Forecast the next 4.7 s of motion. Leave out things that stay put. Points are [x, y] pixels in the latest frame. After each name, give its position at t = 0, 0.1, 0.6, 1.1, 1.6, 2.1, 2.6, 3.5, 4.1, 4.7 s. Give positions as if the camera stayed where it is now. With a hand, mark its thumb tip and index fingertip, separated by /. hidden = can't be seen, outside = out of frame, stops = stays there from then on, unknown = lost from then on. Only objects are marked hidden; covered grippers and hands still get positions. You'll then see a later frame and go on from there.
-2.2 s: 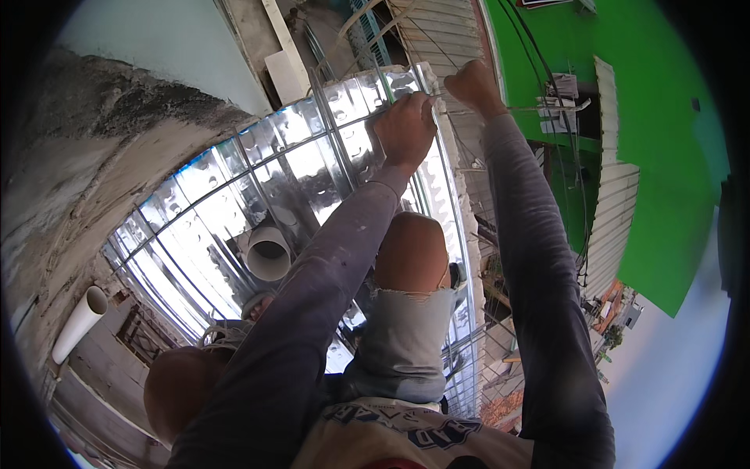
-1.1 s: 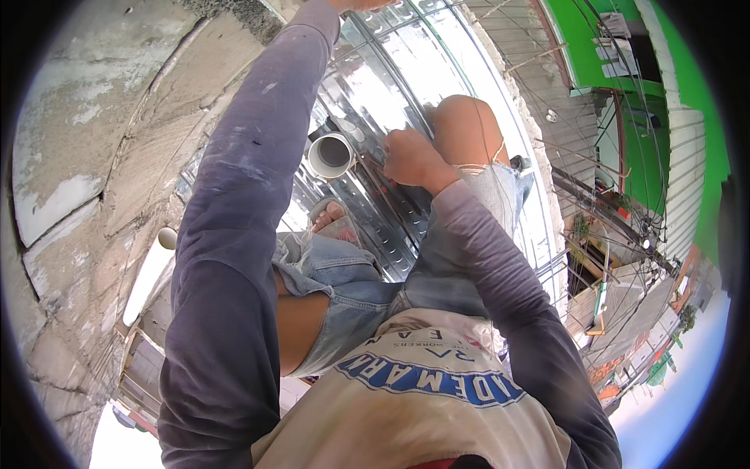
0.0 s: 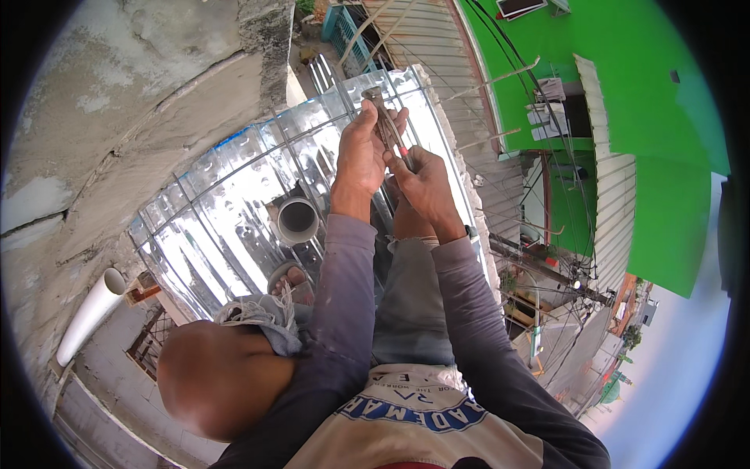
metal tie-wire pincers with red-marked handles: [386, 122] [405, 118] [442, 78] [434, 84] [435, 78] [432, 72] [428, 78] [434, 85] stops
left hand: [366, 103]/[386, 106] [386, 96]/[409, 102] [438, 131]/[433, 123] [447, 131]/[442, 122] [438, 131]/[439, 131] [433, 120]/[434, 127] [425, 113]/[428, 115] [541, 57]/[547, 93] [440, 81]/[466, 97] [476, 124]/[484, 130]
right hand: [393, 157]/[397, 169] [406, 153]/[410, 175] [470, 88]/[469, 84] [458, 79]/[461, 75] [472, 92]/[461, 79] [461, 78]/[459, 61] [459, 103]/[474, 100] [473, 93]/[477, 85] [474, 100]/[481, 95] [471, 97]/[472, 86]

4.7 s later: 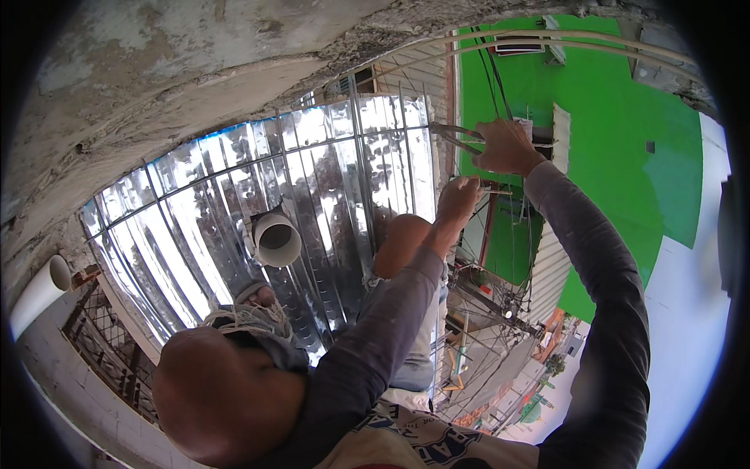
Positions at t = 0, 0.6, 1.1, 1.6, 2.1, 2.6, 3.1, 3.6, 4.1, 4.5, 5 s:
metal tie-wire pincers with red-marked handles: [457, 136] [460, 140] [456, 139] [456, 141] [457, 136] [460, 141] [459, 137] [453, 140] [450, 198] [472, 224] [498, 263]
thin tie wire: hidden hidden hidden hidden hidden hidden hidden hidden [471, 219] [491, 237] [501, 262]
left hand: [474, 176]/[477, 181] [454, 181]/[459, 182] [444, 176]/[448, 177] [445, 173]/[452, 178] [447, 169]/[453, 176] [446, 167]/[450, 175] [438, 164]/[442, 171] [438, 163]/[444, 171] [439, 169]/[453, 176] [450, 176]/[470, 183] [497, 213]/[487, 203]
right hand: [479, 150]/[482, 139] [482, 173]/[483, 169] [473, 155]/[483, 149] [476, 151]/[476, 170] [478, 163]/[484, 151] [477, 170]/[482, 171] [485, 150]/[493, 153] [479, 173]/[485, 170] [466, 221]/[461, 227] [502, 241]/[486, 245] [503, 262]/[497, 264]

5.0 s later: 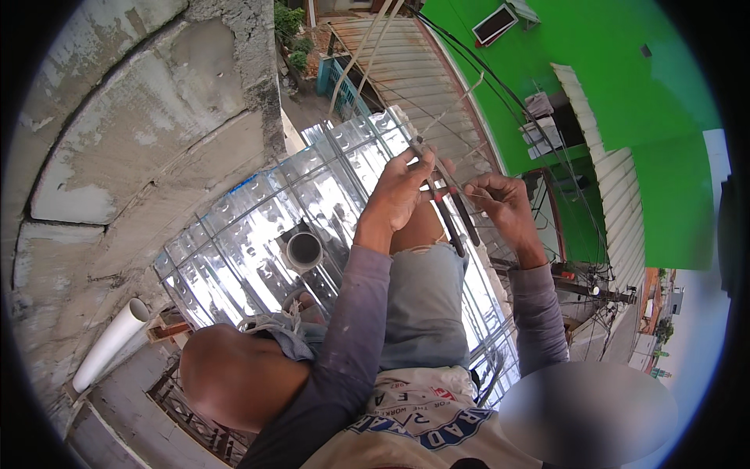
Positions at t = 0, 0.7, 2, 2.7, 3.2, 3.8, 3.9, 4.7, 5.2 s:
metal tie-wire pincers with red-marked handles: [442, 184] [407, 179] hidden [362, 229] stops
thin tie wire: [471, 192] [525, 198] hidden hidden hidden hidden hidden hidden hidden
left hand: [433, 151]/[438, 152] [380, 162]/[390, 161] [368, 196]/[365, 215] [427, 200]/[439, 204] [440, 227]/[443, 234] [424, 230]/[425, 242] [425, 232]/[426, 244] [451, 211]/[459, 217] [425, 204]/[427, 204]
right hand: [472, 192]/[469, 196] [548, 189]/[545, 225] [518, 191]/[497, 234] [536, 297]/[560, 299] [443, 270]/[447, 270] [434, 287]/[433, 289] [438, 289]/[437, 290] [461, 241]/[444, 247] [450, 254]/[448, 255]

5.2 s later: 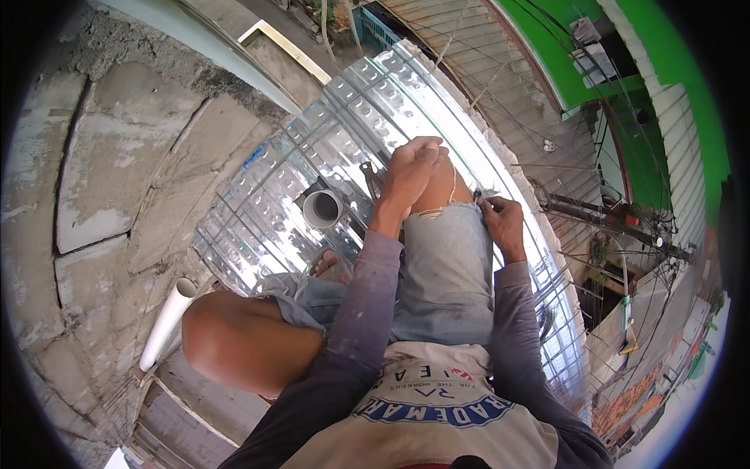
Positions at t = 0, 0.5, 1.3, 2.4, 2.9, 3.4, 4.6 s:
thin tie wire: hidden hidden hidden [495, 254] [439, 151] [403, 122] [379, 100]
left hand: [437, 145]/[443, 143] [380, 150]/[378, 150] [366, 175]/[366, 173] [362, 177]/[354, 177] [394, 112]/[412, 118] [384, 99]/[399, 106] [365, 99]/[361, 93]
right hand: [483, 199]/[483, 200] [484, 234]/[487, 233] [492, 234]/[490, 230] [491, 259]/[494, 259] [455, 154]/[451, 170] [413, 124]/[408, 128] [395, 94]/[394, 96]

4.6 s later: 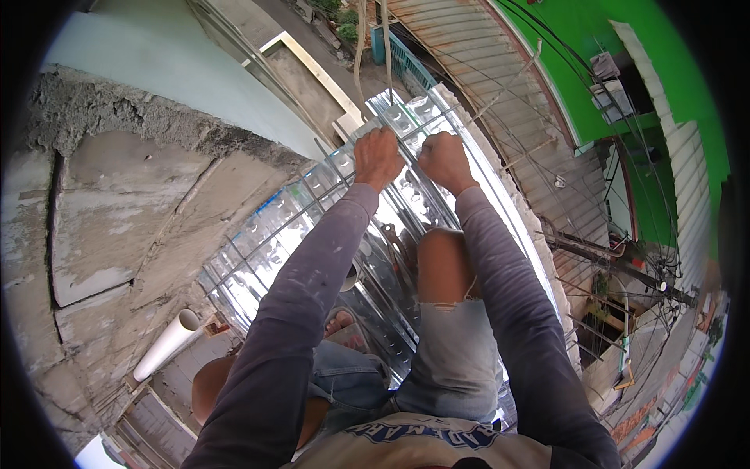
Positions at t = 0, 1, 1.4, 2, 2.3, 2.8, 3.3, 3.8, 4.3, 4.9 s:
thin tie wire: [409, 154] [406, 151] [401, 149] [397, 149] [380, 151] [377, 139] [385, 136] [396, 147] hidden hidden
left hand: [394, 151]/[390, 143] [393, 141]/[387, 136] [398, 137]/[396, 134] [392, 142]/[389, 135] [387, 149]/[388, 141] [395, 151]/[379, 140] [397, 146]/[390, 140] [386, 137]/[383, 136] [389, 135]/[388, 135] [390, 131]/[387, 135]
right hand: [427, 151]/[426, 151] [409, 152]/[416, 158] [406, 155]/[411, 157] [403, 151]/[414, 153] [382, 132]/[385, 142] [376, 128]/[374, 128] [378, 120]/[379, 125] [391, 165]/[408, 165] [429, 267]/[428, 264] [552, 327]/[543, 321]

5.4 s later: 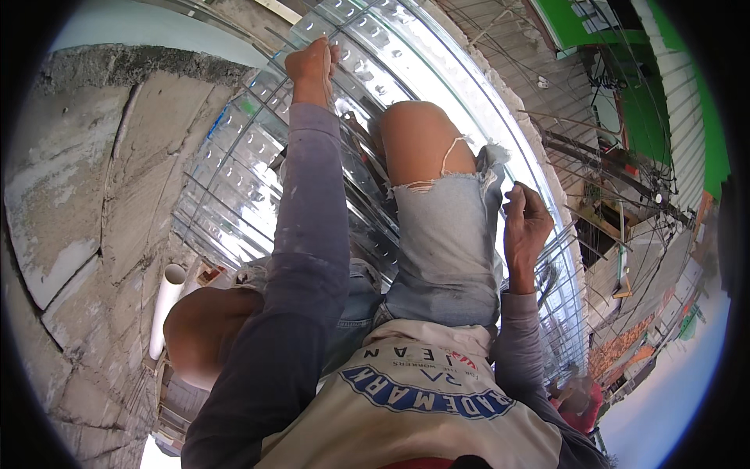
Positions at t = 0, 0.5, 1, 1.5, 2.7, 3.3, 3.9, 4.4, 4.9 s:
metal tie-wire pincers with red-marked handles: [359, 131] [359, 131] [359, 131] [327, 141] outside [363, 4] [370, 0] [372, 5] [385, 9]
left hand: [328, 41]/[331, 45] [354, 106]/[343, 105] [361, 146]/[350, 146] [334, 154]/[328, 152] [354, 9]/[367, 10] [391, 29]/[391, 21] [413, 12]/[419, 9] [434, 8]/[441, 6] [518, 30]/[540, 38]
right hand: [514, 190]/[509, 188] [410, 104]/[408, 98] [407, 101]/[402, 99] [366, 105]/[370, 96] outside outside outside [389, 10]/outside [413, 7]/outside

